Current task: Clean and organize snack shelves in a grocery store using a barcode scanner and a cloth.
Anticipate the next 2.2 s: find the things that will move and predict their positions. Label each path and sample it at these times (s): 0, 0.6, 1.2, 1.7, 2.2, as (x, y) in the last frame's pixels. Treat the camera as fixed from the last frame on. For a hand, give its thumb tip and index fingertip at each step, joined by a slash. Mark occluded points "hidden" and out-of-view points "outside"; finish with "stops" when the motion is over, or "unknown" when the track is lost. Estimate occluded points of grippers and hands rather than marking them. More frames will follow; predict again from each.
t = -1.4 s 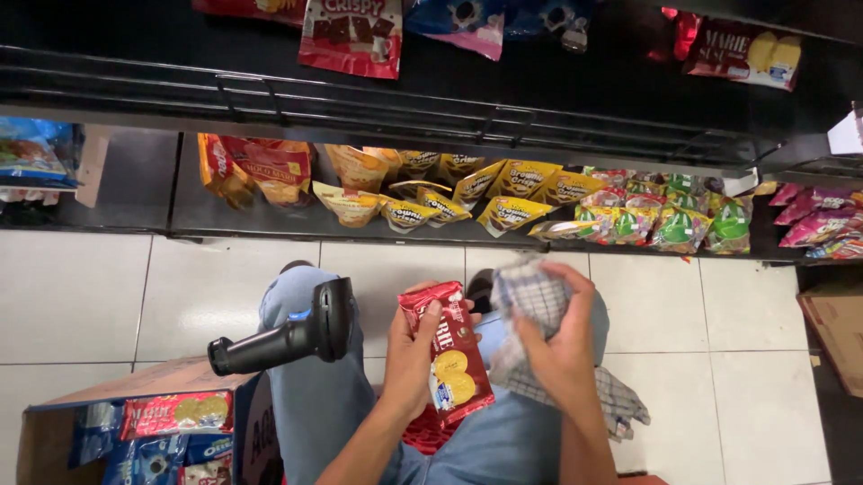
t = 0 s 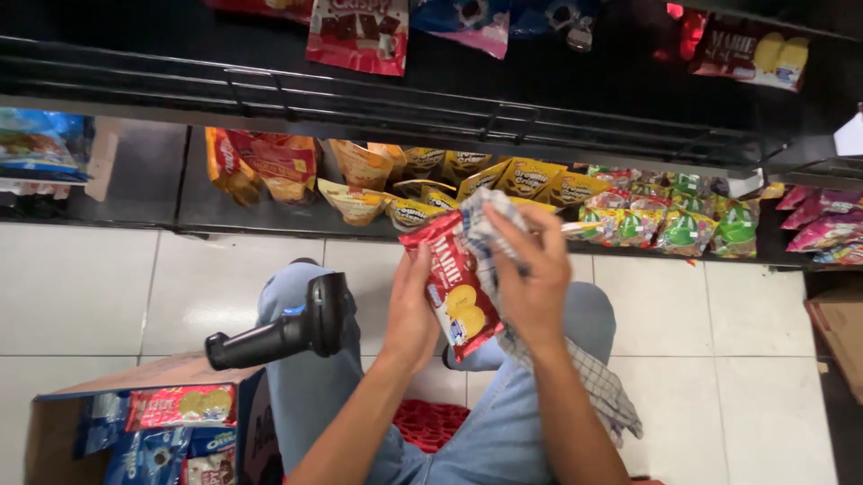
red Marie biscuit packet: (453, 287) (441, 301) (447, 324) (476, 312) (468, 279)
gray checkered cloth: (519, 303) (531, 334) (536, 342) (505, 246) (502, 224)
left hand: (421, 246)/(444, 229) (403, 274)/(432, 252) (419, 278)/(451, 257) (442, 254)/(480, 235) (438, 232)/(474, 210)
right hand: (489, 246)/(491, 212) (452, 271)/(439, 233) (454, 296)/(435, 262) (492, 282)/(478, 237) (477, 245)/(480, 201)

